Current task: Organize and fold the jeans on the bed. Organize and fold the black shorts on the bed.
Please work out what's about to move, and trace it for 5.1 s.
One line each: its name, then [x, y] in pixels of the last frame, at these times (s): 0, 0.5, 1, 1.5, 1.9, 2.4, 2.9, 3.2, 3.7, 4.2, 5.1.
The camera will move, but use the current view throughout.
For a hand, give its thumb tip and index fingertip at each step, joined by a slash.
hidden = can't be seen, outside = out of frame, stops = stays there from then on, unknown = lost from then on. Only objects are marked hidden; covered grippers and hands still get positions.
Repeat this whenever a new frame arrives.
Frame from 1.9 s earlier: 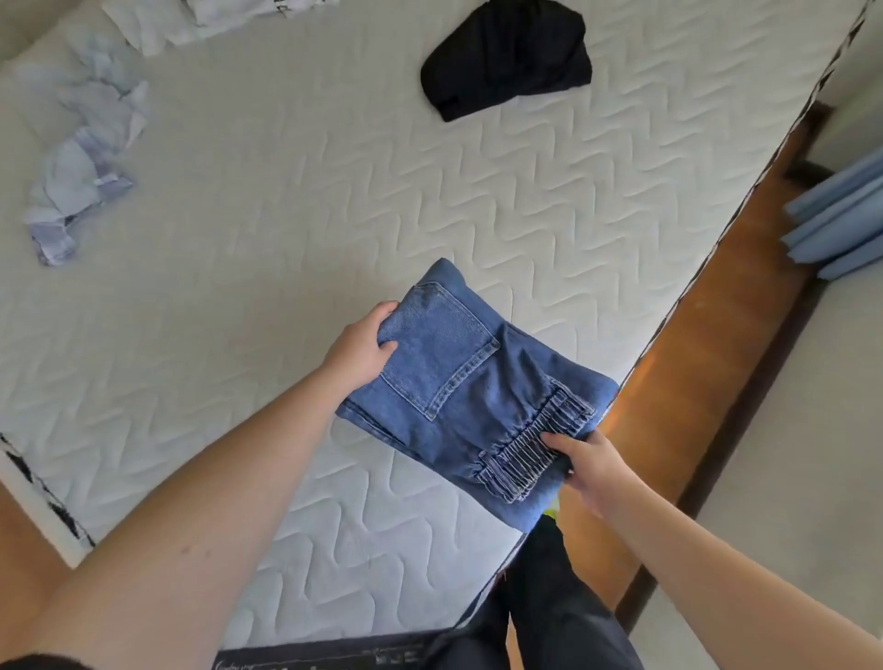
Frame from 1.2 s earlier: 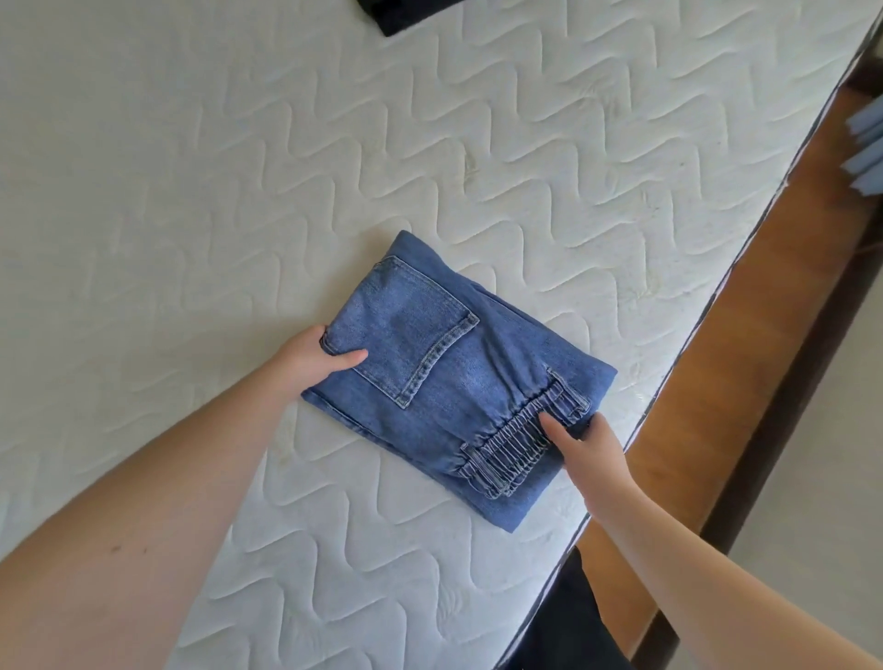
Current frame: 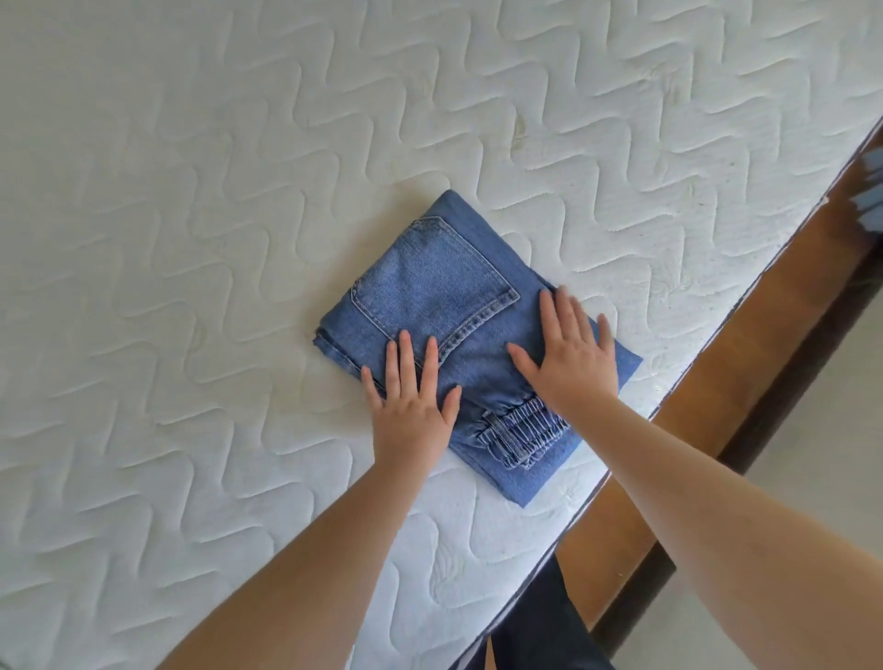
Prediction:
left hand: [452, 388]/[426, 345] [517, 502]/[522, 429] [499, 483]/[506, 427] outside unknown
right hand: [516, 342]/[553, 292] [563, 367]/[592, 337] [571, 404]/[593, 345] outside/[665, 626] unknown

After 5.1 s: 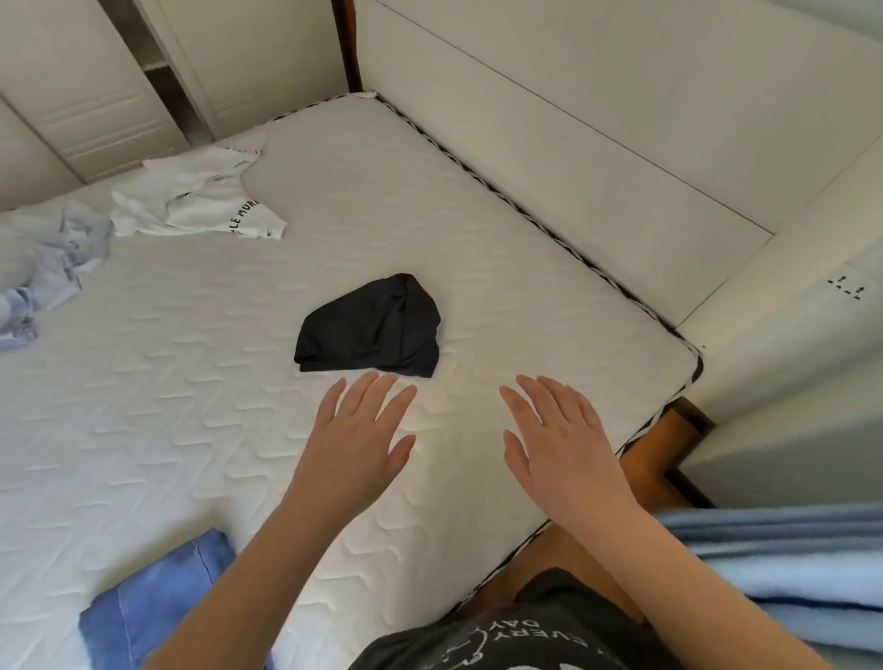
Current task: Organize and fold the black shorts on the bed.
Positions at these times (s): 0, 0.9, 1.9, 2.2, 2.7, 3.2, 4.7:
black shorts: [375, 329] [375, 329] [375, 321] [392, 355] [424, 401] [401, 382] [364, 352]
left hand: [405, 437]/[400, 396] [367, 363]/[356, 340] [347, 363]/[344, 350] [368, 397]/[369, 390] [387, 417]/[390, 413] [335, 321]/[353, 332] [309, 297]/[305, 272]
right hand: [510, 433]/[510, 391] [430, 325]/[416, 308] [389, 356]/[377, 341] [409, 387]/[396, 378] [440, 384]/[440, 390] [397, 279]/[393, 275] [371, 248]/[357, 258]

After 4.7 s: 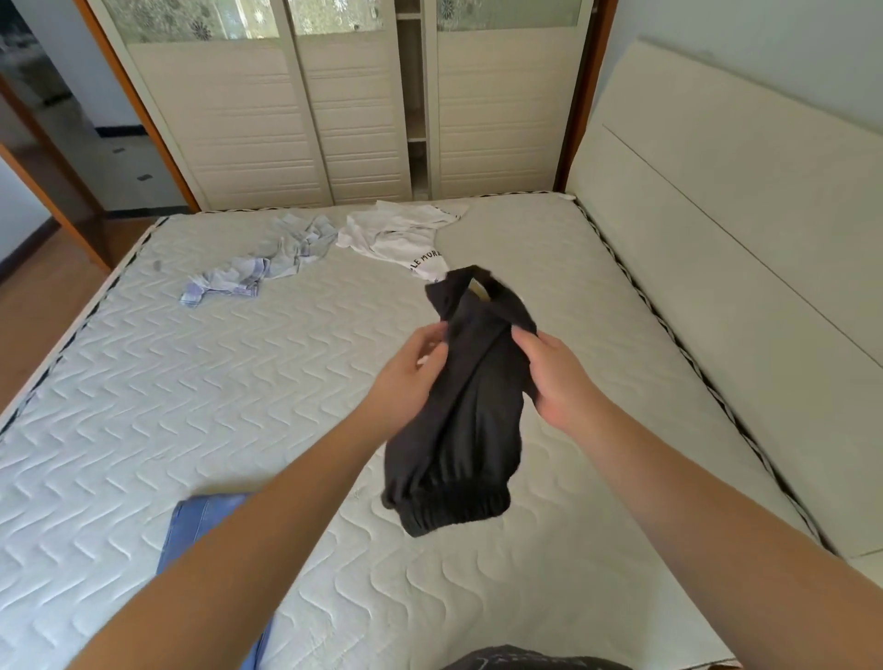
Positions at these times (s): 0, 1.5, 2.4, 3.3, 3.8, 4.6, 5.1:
black shorts: [466, 407] [449, 453] [453, 416] [443, 423] [466, 401] [450, 390] [437, 415]
left hand: [445, 345]/[450, 325] [436, 328]/[437, 330] [350, 339]/[352, 322] [349, 335]/[335, 313] [389, 332]/[383, 326] [354, 303]/[366, 289] [354, 309]/[363, 289]
right hand: [509, 326]/[495, 329] [446, 324]/[441, 321] [512, 361]/[499, 347] [532, 341]/[540, 354] [555, 333]/[566, 329] [558, 318]/[541, 307] [548, 352]/[546, 337]

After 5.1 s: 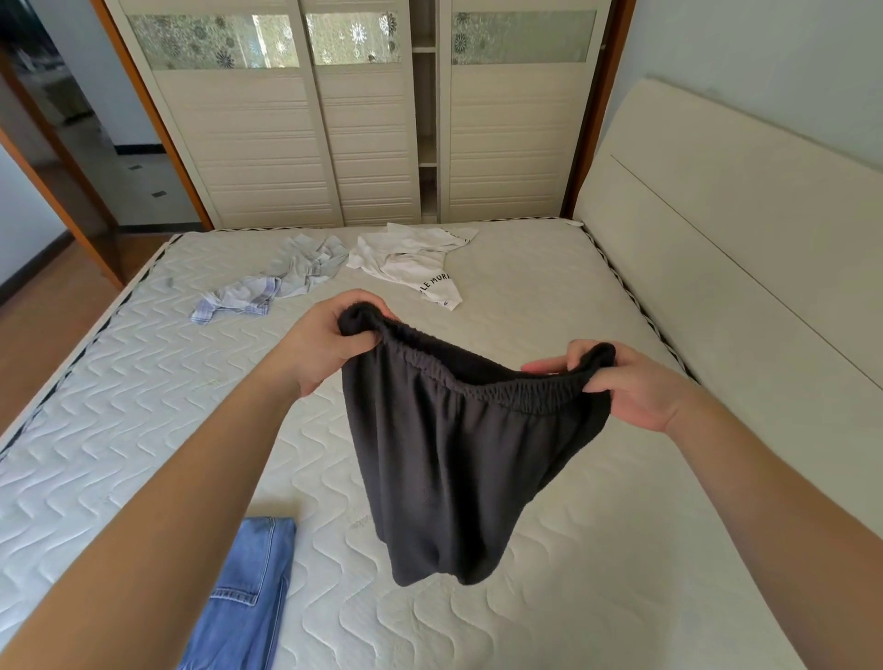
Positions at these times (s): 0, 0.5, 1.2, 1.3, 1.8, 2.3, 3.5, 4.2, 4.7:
black shorts: [458, 449] [474, 488] [458, 507] [459, 507] [478, 467] [482, 502] [475, 486] [457, 470] [485, 450]
left hand: [379, 342]/[389, 323] [396, 344]/[406, 322] [481, 399]/[476, 371] [491, 400]/[476, 374] [479, 411]/[485, 385] [496, 424]/[484, 354] [461, 417]/[448, 358] [460, 400]/[463, 369] [448, 386]/[444, 365]
right hand: [573, 389]/[573, 376] [529, 433]/[521, 422] [515, 411]/[508, 400] [498, 413]/[495, 398] [505, 378]/[502, 355] [510, 384]/[496, 379] [534, 395]/[533, 390] [508, 433]/[498, 415] [524, 378]/[551, 366]

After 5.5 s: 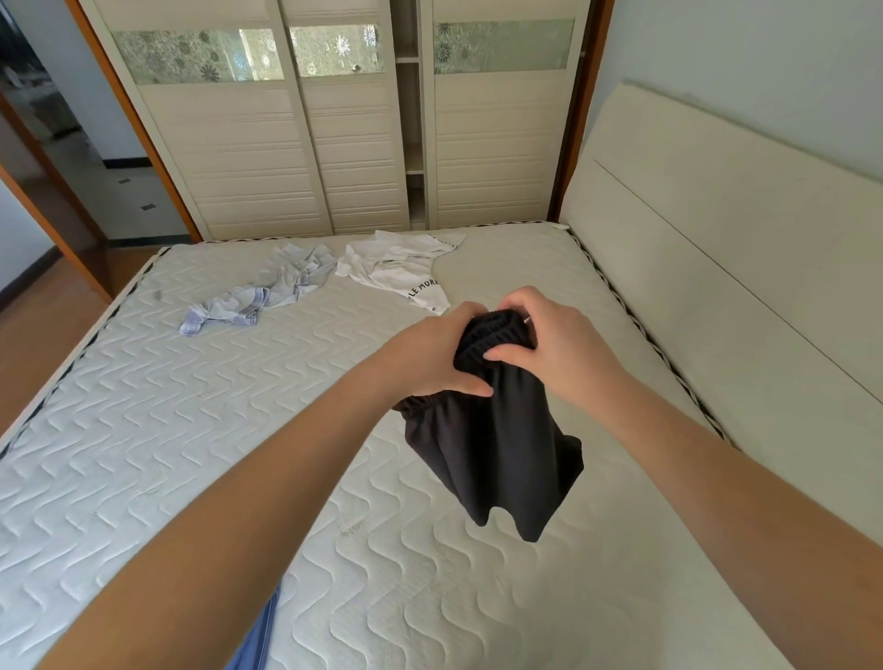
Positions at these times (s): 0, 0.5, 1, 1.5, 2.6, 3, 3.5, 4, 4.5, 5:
black shorts: [497, 431] [482, 451] [471, 465] [527, 502] [543, 595] [461, 587] [450, 575] [464, 582] [471, 574] [468, 567]
left hand: [490, 386]/[488, 321] [509, 371]/[487, 365] [462, 385]/[451, 370] [408, 485]/[410, 464] [437, 641]/[418, 631] [336, 632]/[323, 633] [335, 601]/[317, 580] [466, 492]/[465, 482] [484, 485]/[481, 485] [488, 491]/[477, 480]
right hand: [487, 351]/[498, 308] [557, 453]/[555, 456] [565, 462]/[555, 451] [678, 491]/[665, 468] [586, 500]/[579, 499] [471, 484]/[462, 486] [494, 490]/[480, 488] [530, 510]/[521, 487] [520, 474]/[523, 476] [504, 476]/[515, 471]

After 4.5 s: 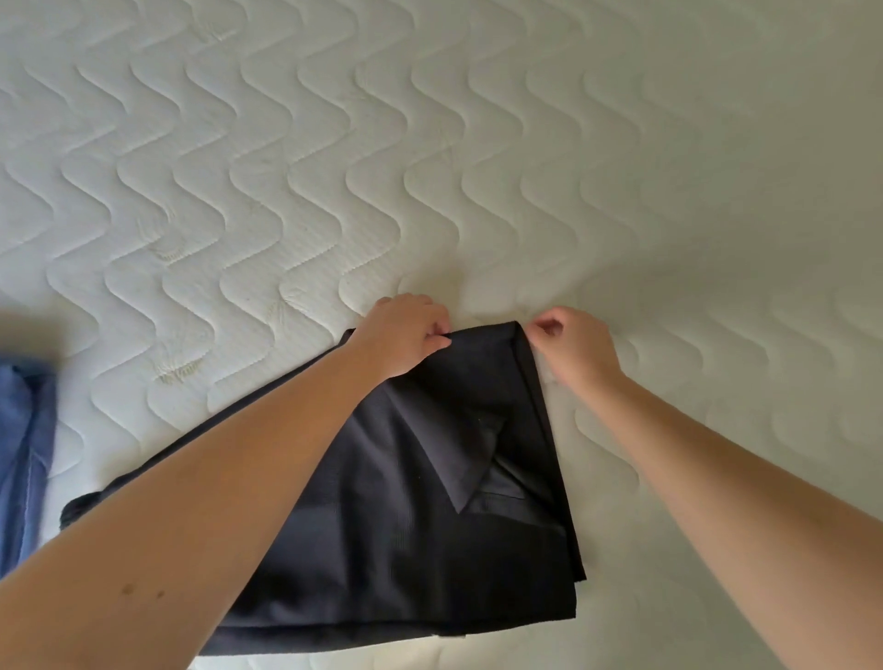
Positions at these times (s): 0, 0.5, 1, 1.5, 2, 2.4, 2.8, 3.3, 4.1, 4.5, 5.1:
black shorts: [379, 497] [372, 496] [362, 496] [351, 502] [351, 502] [356, 494] [354, 490] [357, 486] [362, 492] [347, 482] [336, 480]
left hand: [447, 335]/[443, 330] [450, 352]/[437, 321] [383, 328]/[380, 325] [410, 352]/[408, 344] [412, 369]/[419, 345] [409, 331]/[411, 325] [385, 325]/[377, 322] [376, 323]/[368, 315] [386, 420]/[393, 406] [406, 464]/[401, 446] [418, 425]/[397, 373]
right hand: [528, 323]/[532, 329] [490, 330]/[518, 322] [510, 323]/[526, 320] [502, 405]/[509, 399] [522, 356]/[524, 341] [519, 332]/[527, 309] [516, 327]/[532, 310] [503, 330]/[516, 318] [567, 404]/[547, 390] [554, 440]/[538, 418] [486, 413]/[500, 364]

